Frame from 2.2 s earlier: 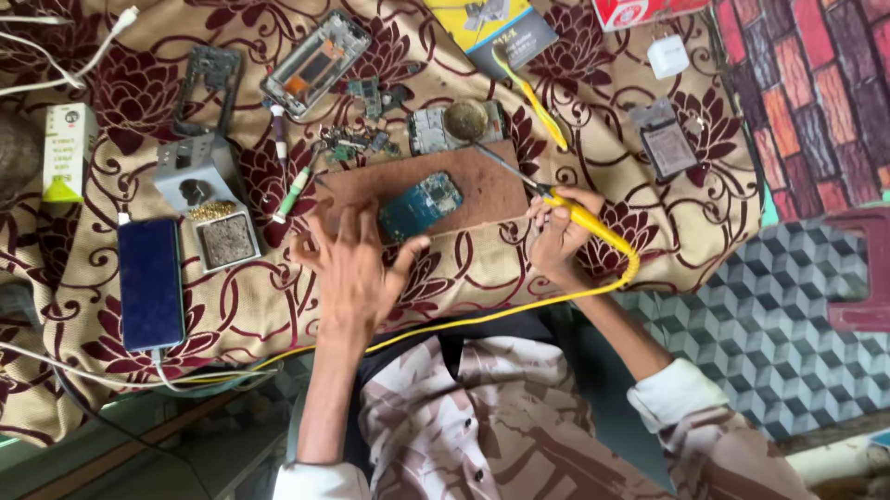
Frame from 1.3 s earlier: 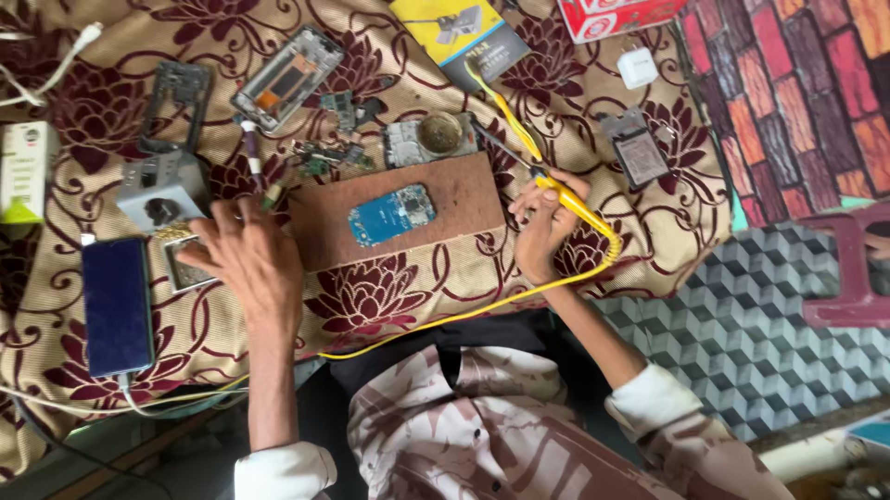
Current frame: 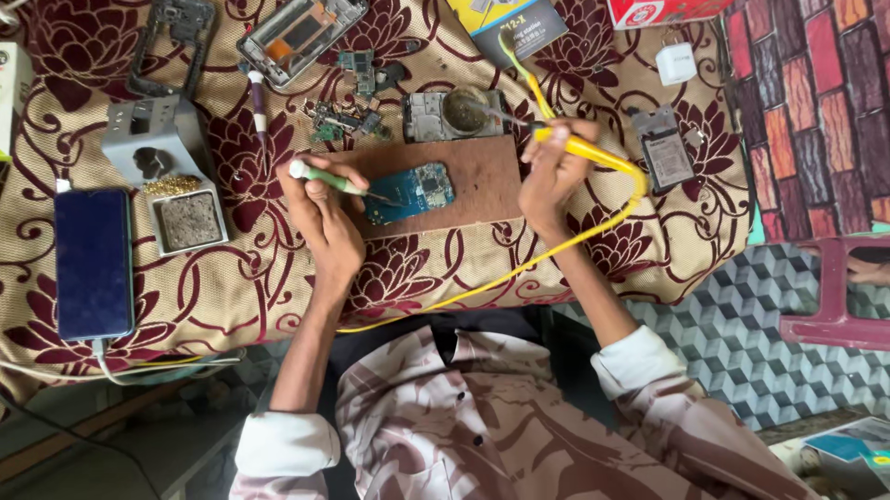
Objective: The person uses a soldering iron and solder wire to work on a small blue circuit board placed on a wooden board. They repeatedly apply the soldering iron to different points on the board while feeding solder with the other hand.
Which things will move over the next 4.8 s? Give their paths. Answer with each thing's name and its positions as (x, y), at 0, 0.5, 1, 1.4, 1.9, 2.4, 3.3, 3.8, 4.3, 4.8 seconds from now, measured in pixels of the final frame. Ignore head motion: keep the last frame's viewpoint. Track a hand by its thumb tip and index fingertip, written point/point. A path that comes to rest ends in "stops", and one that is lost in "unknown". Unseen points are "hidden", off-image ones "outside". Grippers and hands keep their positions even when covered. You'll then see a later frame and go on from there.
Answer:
yellow soldering iron: (567, 143) (557, 212) (534, 216) (528, 238) (531, 228) (546, 236) (586, 193) (557, 205) (563, 209) (560, 216)
green screwdriver with white cap: (331, 179) (360, 181) (363, 182) (360, 179) (362, 177) (327, 176) (361, 199) (375, 195) stops
left hand: (309, 181)/(326, 167) (347, 176)/(355, 175) (348, 177)/(356, 174) (340, 174)/(354, 167) (344, 168)/(358, 161) (285, 166)/(309, 154) (346, 196)/(354, 184) (365, 191)/(373, 181) (366, 195)/(374, 186) (362, 200)/(369, 194)
right hand: (562, 123)/(551, 125) (560, 204)/(539, 195) (529, 212)/(514, 205) (519, 244)/(512, 223) (519, 230)/(511, 214) (535, 242)/(528, 219) (591, 196)/(579, 172) (564, 200)/(550, 192) (569, 199)/(551, 198) (565, 206)/(549, 208)

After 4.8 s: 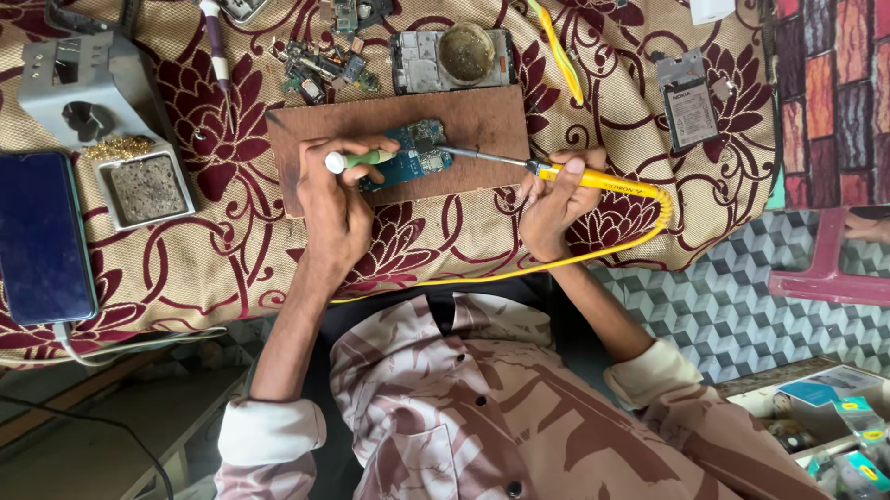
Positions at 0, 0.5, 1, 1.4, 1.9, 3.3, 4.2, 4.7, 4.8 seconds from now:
yellow soldering iron: (570, 175) (572, 175) (579, 175) (566, 175) (562, 179) (562, 186) (526, 81) (598, 122) (595, 111)
green screwdriver with white cap: (360, 158) (359, 160) (358, 161) (367, 168) (366, 168) (371, 162) (376, 154) (394, 163) (393, 163)
left hand: (349, 157)/(357, 151) (349, 158)/(358, 155) (346, 156)/(357, 151) (367, 160)/(367, 156) (372, 166)/(370, 160) (371, 158)/(368, 152) (370, 157)/(382, 146) (392, 164)/(393, 156) (389, 166)/(392, 158)
right hand: (577, 164)/(558, 166) (578, 163)/(558, 165) (589, 172)/(566, 166) (573, 167)/(555, 164) (564, 168)/(550, 168) (558, 173)/(554, 171) (482, 75)/(506, 106) (592, 104)/(587, 110) (589, 90)/(583, 98)

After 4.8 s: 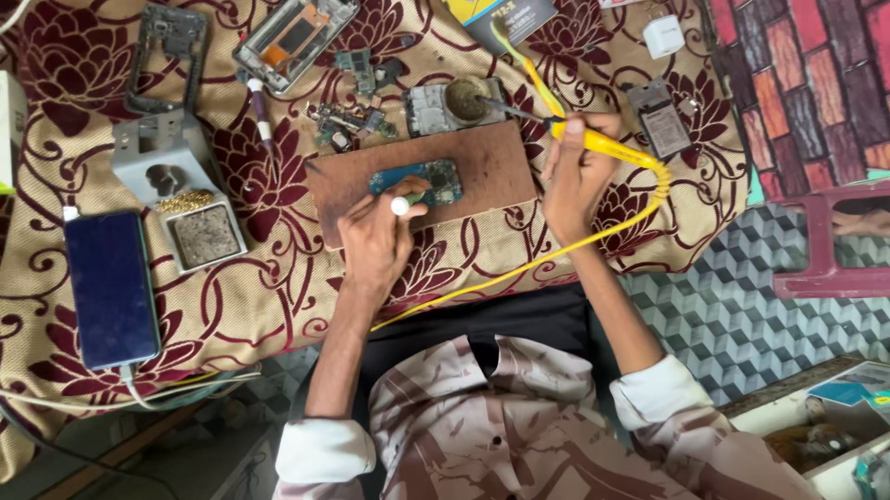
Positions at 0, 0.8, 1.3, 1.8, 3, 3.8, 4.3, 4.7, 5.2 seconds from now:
yellow soldering iron: (581, 136) (542, 111) (534, 107) (551, 110) (563, 203) (560, 205) (565, 217) stops
green screwdriver with white cap: (410, 200) (388, 191) (394, 201) (394, 198) (388, 211) (392, 214) (388, 217) stops
left hand: (406, 203)/(410, 195) (384, 197)/(393, 185) (390, 199)/(397, 195) (394, 199)/(398, 193) (382, 217)/(394, 202) (385, 224)/(401, 201) (378, 224)/(394, 209) (377, 220)/(390, 206) (378, 216)/(391, 206)
right hand: (574, 120)/(569, 127) (526, 100)/(528, 113) (517, 98)/(516, 110) (544, 95)/(536, 104) (560, 194)/(550, 193) (555, 196)/(547, 195) (559, 211)/(551, 204) stops

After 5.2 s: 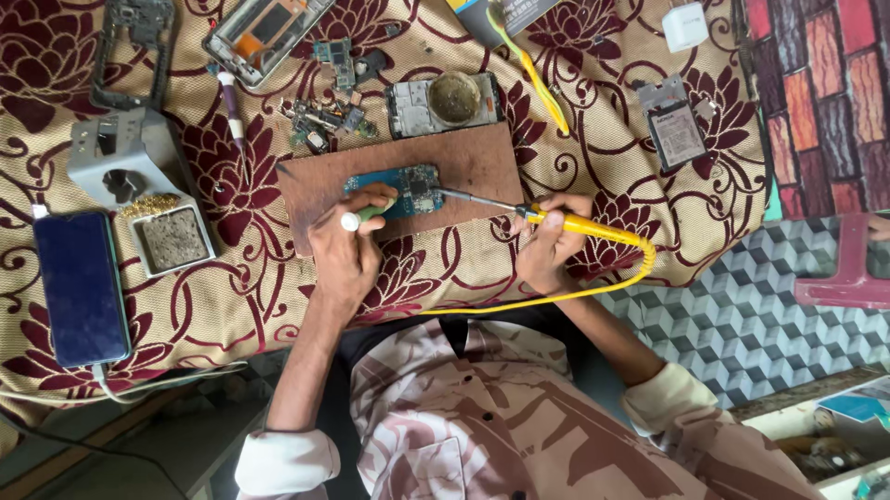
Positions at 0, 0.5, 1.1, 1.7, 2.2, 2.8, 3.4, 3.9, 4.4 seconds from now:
yellow soldering iron: (562, 219) (557, 220) (558, 221) (557, 219) (554, 211) (553, 158) (575, 140) (551, 134) (536, 133)
left hand: (363, 214)/(376, 205) (363, 216)/(376, 201) (367, 212)/(377, 206) (368, 206)/(377, 205) (373, 200)/(379, 200) (378, 205)/(386, 197) (373, 201)/(387, 194) stops
right hand: (555, 211)/(546, 205) (551, 210)/(544, 205) (552, 214)/(544, 206) (550, 211)/(539, 207) (543, 197)/(542, 197) (510, 137)/(529, 171) (571, 120)/(565, 126) (539, 110)/(541, 125) (517, 115)/(524, 126)

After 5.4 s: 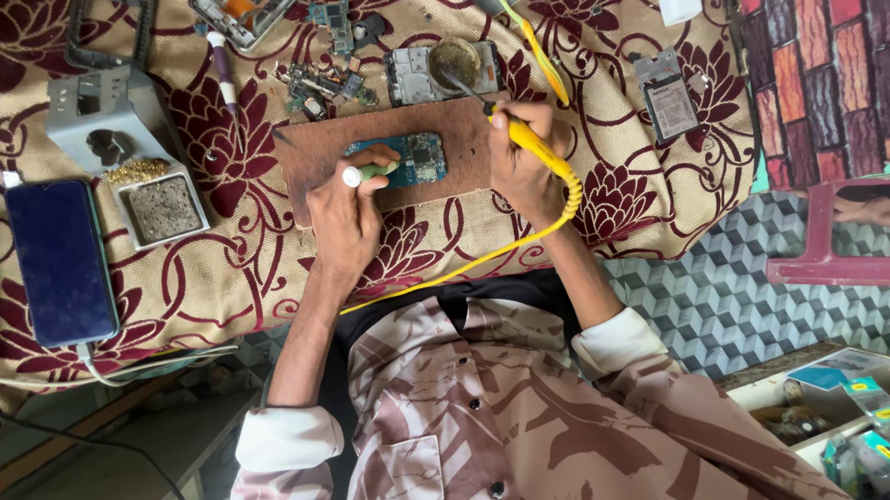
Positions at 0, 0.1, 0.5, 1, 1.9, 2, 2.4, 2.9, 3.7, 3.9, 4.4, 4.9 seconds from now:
yellow soldering iron: (519, 133) (512, 130) (527, 129) (534, 124) (531, 108) (525, 113) (533, 116) (588, 133) (556, 161) (547, 162) (546, 175) (556, 182)
green screwdriver with white cap: (370, 172) (370, 171) (371, 171) (373, 170) (376, 169) (376, 170) (378, 170) (375, 156) (348, 172) (348, 185) (344, 180) (358, 179)
left hand: (368, 167)/(378, 164) (369, 169)/(378, 164) (372, 166)/(380, 165) (372, 166)/(380, 166) (374, 165)/(384, 159) (374, 165)/(384, 158) (377, 167)/(384, 162) (371, 160)/(381, 147) (346, 175)/(358, 160) (340, 187)/(356, 169) (340, 186)/(354, 168) (352, 182)/(366, 167)
right hand: (494, 112)/(507, 112) (491, 112)/(504, 114) (507, 104)/(517, 117) (518, 97)/(524, 114) (512, 86)/(517, 98) (505, 89)/(511, 102) (517, 90)/(520, 100) (580, 131)/(573, 111) (559, 155)/(543, 147) (547, 153)/(527, 152) (540, 165)/(527, 162) (553, 177)/(538, 173)

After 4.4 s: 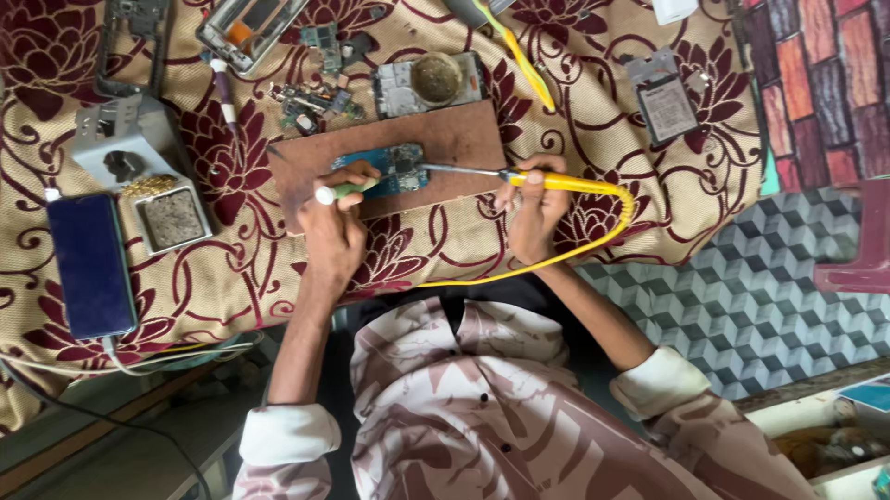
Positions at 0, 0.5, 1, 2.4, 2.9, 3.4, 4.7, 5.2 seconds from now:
yellow soldering iron: (542, 181) (552, 188) (549, 190) (552, 192) (553, 190) (548, 203) (516, 109) (523, 130)
green screwdriver with white cap: (345, 189) (357, 188) (353, 187) (360, 188) (362, 184) (365, 184) (378, 186) (380, 185)
left hand: (342, 195)/(353, 178) (353, 191)/(364, 177) (350, 189)/(361, 180) (358, 187)/(368, 179) (360, 180)/(371, 176) (361, 179)/(372, 175) (378, 187)/(383, 177) (375, 185)/(382, 177)
right hand: (534, 171)/(524, 168) (547, 182)/(535, 179) (545, 183)/(534, 179) (542, 182)/(536, 179) (543, 182)/(538, 174) (532, 196)/(534, 186) (476, 98)/(495, 129) (498, 111)/(511, 143)

